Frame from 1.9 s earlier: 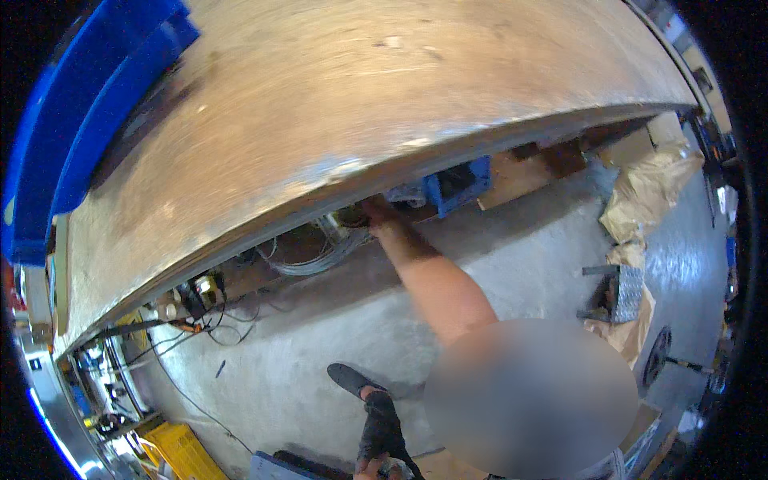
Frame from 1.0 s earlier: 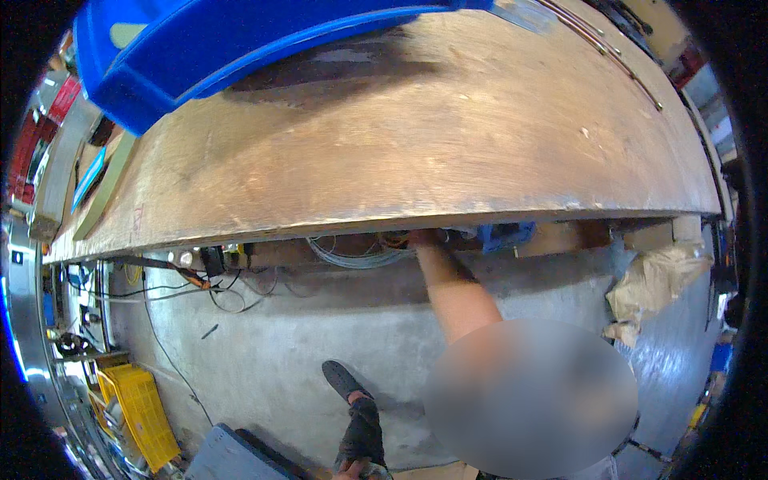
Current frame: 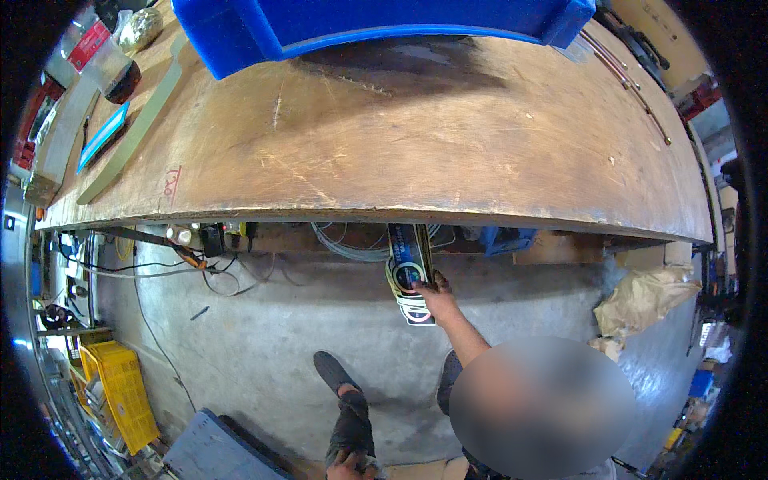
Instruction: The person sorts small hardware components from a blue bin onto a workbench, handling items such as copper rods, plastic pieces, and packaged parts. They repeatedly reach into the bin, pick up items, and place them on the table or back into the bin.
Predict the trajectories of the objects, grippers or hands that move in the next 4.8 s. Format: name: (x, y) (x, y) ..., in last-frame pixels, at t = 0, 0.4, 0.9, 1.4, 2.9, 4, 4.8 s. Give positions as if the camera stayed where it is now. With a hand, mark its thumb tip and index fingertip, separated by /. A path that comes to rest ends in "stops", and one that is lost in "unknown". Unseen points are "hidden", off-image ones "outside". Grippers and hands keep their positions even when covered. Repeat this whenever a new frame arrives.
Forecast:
long printed cardboard box with rings: (410, 272) (403, 279) (416, 225) (410, 207) hidden hidden hidden
small clear plastic bag of silver metal parts: (370, 468) (372, 467) (374, 466) (385, 460) (40, 272) hidden (19, 212)
left hand: (369, 463)/(359, 455) (369, 463)/(360, 451) (384, 465)/(371, 460) (393, 461)/(381, 446) (26, 271)/(23, 230) unknown
right hand: (414, 284)/(420, 275) (403, 291)/(412, 282) (421, 211)/(437, 191) (416, 257)/(429, 234) (47, 279)/(80, 261) unknown

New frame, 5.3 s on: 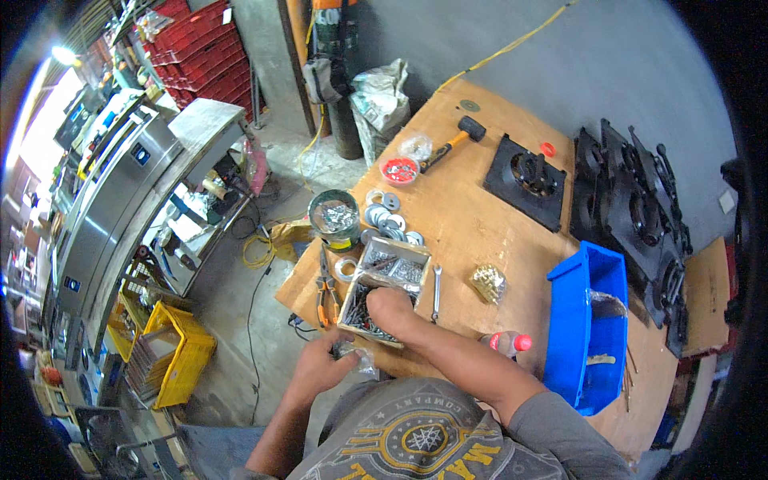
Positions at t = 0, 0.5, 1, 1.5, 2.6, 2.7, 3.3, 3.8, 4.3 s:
small clear plastic bag of silver metal parts: (356, 359) (356, 345) (399, 335) (413, 349) (367, 344) (379, 342) (405, 352) (426, 355) (368, 348)
long metal screw: hidden (413, 304) (415, 327) (429, 345) (419, 321) (422, 317) (423, 345) hidden hidden
left hand: (358, 356)/(347, 338) (355, 337)/(351, 338) (397, 322)/(388, 315) (423, 351)/(408, 334) (370, 344)/(358, 335) (381, 342)/(371, 331) (414, 356)/(399, 335) (432, 354)/(420, 340) (374, 349)/(356, 337)
right hand: (376, 306)/(378, 307) (407, 308)/(407, 298) (421, 340)/(424, 328) (435, 351)/(443, 347) (425, 328)/(432, 330) (429, 326)/(433, 323) (431, 354)/(440, 352) (442, 351)/(444, 346) (482, 302)/(483, 298)

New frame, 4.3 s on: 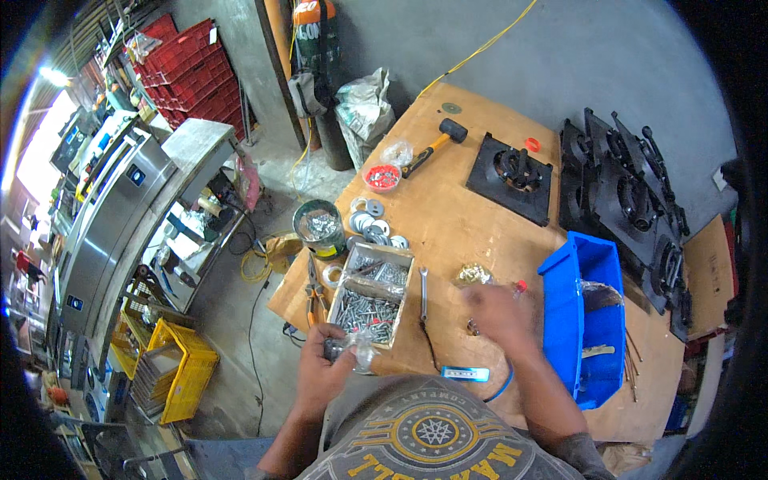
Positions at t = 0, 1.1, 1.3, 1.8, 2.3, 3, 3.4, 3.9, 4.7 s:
small clear plastic bag of silver metal parts: (352, 349) (403, 347) (404, 343) (423, 346) (550, 325) (614, 348) (607, 324) (601, 293) (593, 294)
left hand: (357, 350)/(340, 339) (402, 335)/(403, 326) (401, 327)/(399, 324) (418, 347)/(407, 337) (542, 333)/(542, 323) (609, 350)/(604, 341) (596, 327)/(589, 325) (601, 304)/(595, 276) (587, 294)/(594, 277)
right hand: (467, 299)/(469, 295) (418, 349)/(430, 344) (421, 356)/(430, 352) (433, 355)/(441, 346) (553, 346)/(553, 345) (622, 352)/(623, 353) (618, 325)/(618, 330) (608, 301)/(609, 298) (600, 305)/(604, 278)

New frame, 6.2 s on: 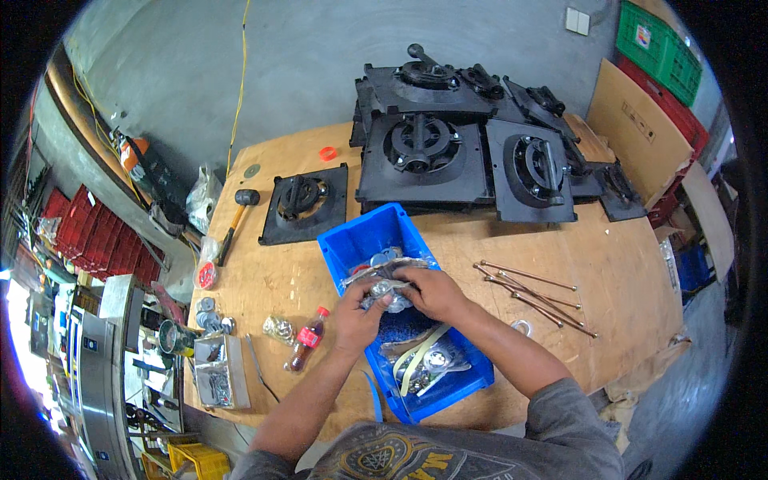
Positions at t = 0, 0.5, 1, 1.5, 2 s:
small clear plastic bag of silver metal parts: (385, 295) (389, 291) (388, 295) (388, 275) (384, 285)
left hand: (390, 297)/(380, 284) (394, 297)/(385, 282) (385, 306)/(383, 290) (383, 292)/(375, 279) (367, 283)/(364, 285)

